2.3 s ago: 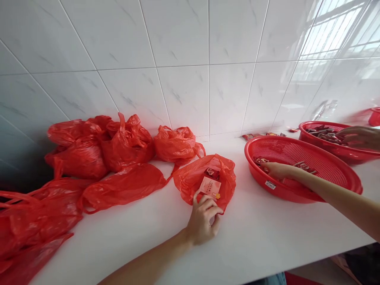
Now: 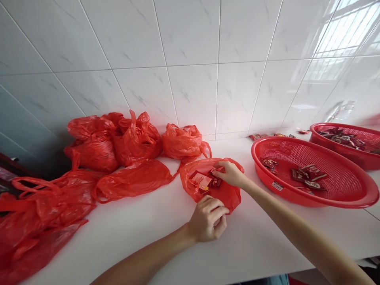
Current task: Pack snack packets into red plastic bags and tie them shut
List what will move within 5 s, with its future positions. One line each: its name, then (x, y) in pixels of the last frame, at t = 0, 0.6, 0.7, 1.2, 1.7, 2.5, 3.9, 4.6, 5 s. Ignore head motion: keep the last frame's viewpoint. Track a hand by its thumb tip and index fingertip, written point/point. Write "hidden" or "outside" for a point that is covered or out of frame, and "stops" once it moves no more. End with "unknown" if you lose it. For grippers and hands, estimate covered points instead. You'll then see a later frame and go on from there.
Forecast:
red plastic bag: (211, 184) (212, 182) (212, 182) (208, 173) (207, 171) (201, 163) (204, 166) (210, 170) (209, 173)
left hand: (222, 214)/(228, 215) (183, 178)/(181, 184) (177, 181)/(179, 185) (173, 162)/(184, 157) (206, 145)/(209, 133) (188, 136)/(189, 123) (190, 141)/(185, 147) (208, 143)/(210, 143) (205, 142)/(202, 141)
right hand: (214, 172)/(213, 172) (244, 180)/(232, 168) (247, 181)/(237, 173) (237, 155)/(234, 158) (212, 147)/(211, 149) (217, 134)/(212, 143) (218, 137)/(217, 144) (204, 152)/(211, 158) (205, 162)/(214, 162)

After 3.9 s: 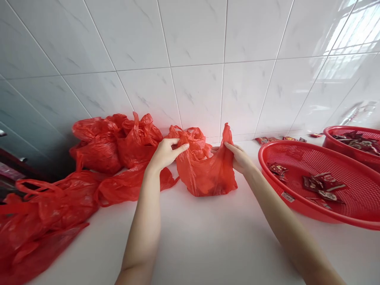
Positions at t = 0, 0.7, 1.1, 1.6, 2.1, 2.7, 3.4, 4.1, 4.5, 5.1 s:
red plastic bag: (207, 172) (214, 178) (213, 181) (212, 180) (209, 179) (211, 178) (210, 175) (209, 184) (213, 187) (214, 181)
left hand: (192, 145)/(187, 151) (211, 149)/(214, 148) (208, 146)/(205, 146) (218, 152)/(212, 164) (211, 145)/(210, 147) (204, 154)/(200, 152) (211, 155)/(211, 147) (206, 139)/(197, 140) (205, 138)/(195, 139) (216, 146)/(209, 147)
right hand: (223, 141)/(222, 149) (207, 157)/(214, 164) (209, 168)/(218, 169) (216, 156)/(216, 153) (213, 151)/(217, 156) (229, 173)/(234, 178) (216, 152)/(217, 156) (200, 171)/(214, 173) (203, 169)/(206, 174) (206, 174)/(210, 167)

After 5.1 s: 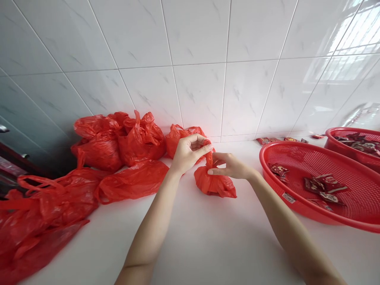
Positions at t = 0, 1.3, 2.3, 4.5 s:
red plastic bag: (214, 180) (208, 180) (204, 176) (68, 187)
left hand: (217, 145)/(210, 147) (207, 161)/(197, 162) (217, 147)/(202, 159) (81, 177)/(57, 163)
right hand: (207, 173)/(211, 167) (212, 167)/(217, 168) (208, 161)/(212, 163) (240, 148)/(238, 146)

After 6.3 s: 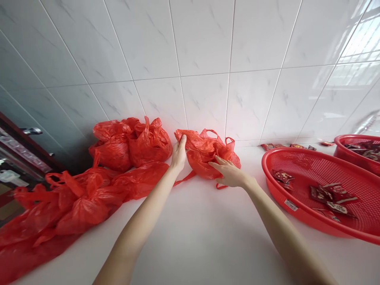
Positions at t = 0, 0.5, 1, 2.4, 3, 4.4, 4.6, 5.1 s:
red plastic bag: (230, 160) (242, 189) (218, 156) (221, 153) (233, 158) (221, 189) (218, 175) (218, 186)
bundle of red plastic bags: (202, 153) (211, 155) (191, 147) (197, 146) stops
left hand: (185, 132)/(192, 141) (236, 174)/(240, 177) (210, 149)/(214, 150) (192, 150)/(192, 143) (234, 165)/(243, 162) (203, 181)/(214, 169) (194, 178)/(207, 173) (214, 179)/(223, 186)
right hand: (218, 179)/(208, 162) (233, 165)/(219, 151) (228, 157)/(223, 148) (250, 131)/(253, 138) (245, 135)/(246, 142) (221, 184)/(220, 194) (232, 186)/(227, 191) (233, 201)/(224, 194)

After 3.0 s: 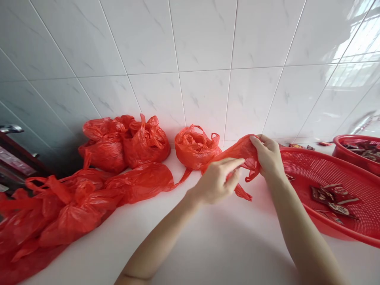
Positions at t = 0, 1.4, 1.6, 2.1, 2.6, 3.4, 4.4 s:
red plastic bag: (235, 160) (223, 191) (219, 177) (219, 189) (218, 182) (218, 185) (230, 190)
left hand: (239, 167)/(247, 164) (203, 183)/(214, 171) (194, 181)/(207, 174) (216, 182)/(224, 189) (203, 182)/(206, 186) (206, 198)/(215, 184) (227, 201)/(231, 184)
right hand: (249, 135)/(250, 143) (223, 187)/(222, 198) (233, 188)/(229, 193) (234, 204)/(225, 196) (232, 196)/(231, 193) (238, 200)/(220, 184) (277, 161)/(269, 146)

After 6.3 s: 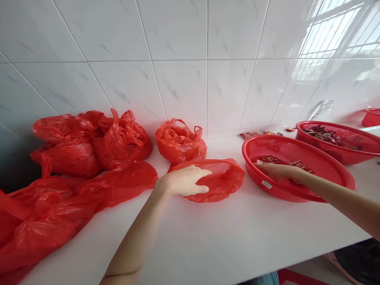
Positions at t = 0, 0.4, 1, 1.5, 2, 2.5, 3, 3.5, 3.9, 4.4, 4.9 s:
red plastic bag: (211, 180) (212, 180) (210, 180) (211, 185) (211, 179) (211, 178) (213, 179) (209, 174) (205, 168) (200, 168) (191, 166)
handful of red snack packets: (260, 163) (262, 160) (264, 154) (220, 166) (205, 182) (208, 180) (208, 180) (207, 177) hidden hidden hidden
left hand: (207, 189)/(210, 174) (207, 190)/(210, 175) (195, 178)/(197, 173) (189, 178)/(190, 173) (178, 176)/(195, 172) (179, 175)/(197, 164) (190, 178)/(180, 176) (186, 171)/(186, 175) (185, 134)/(189, 139) (189, 155)/(183, 153) (180, 135)/(176, 131)

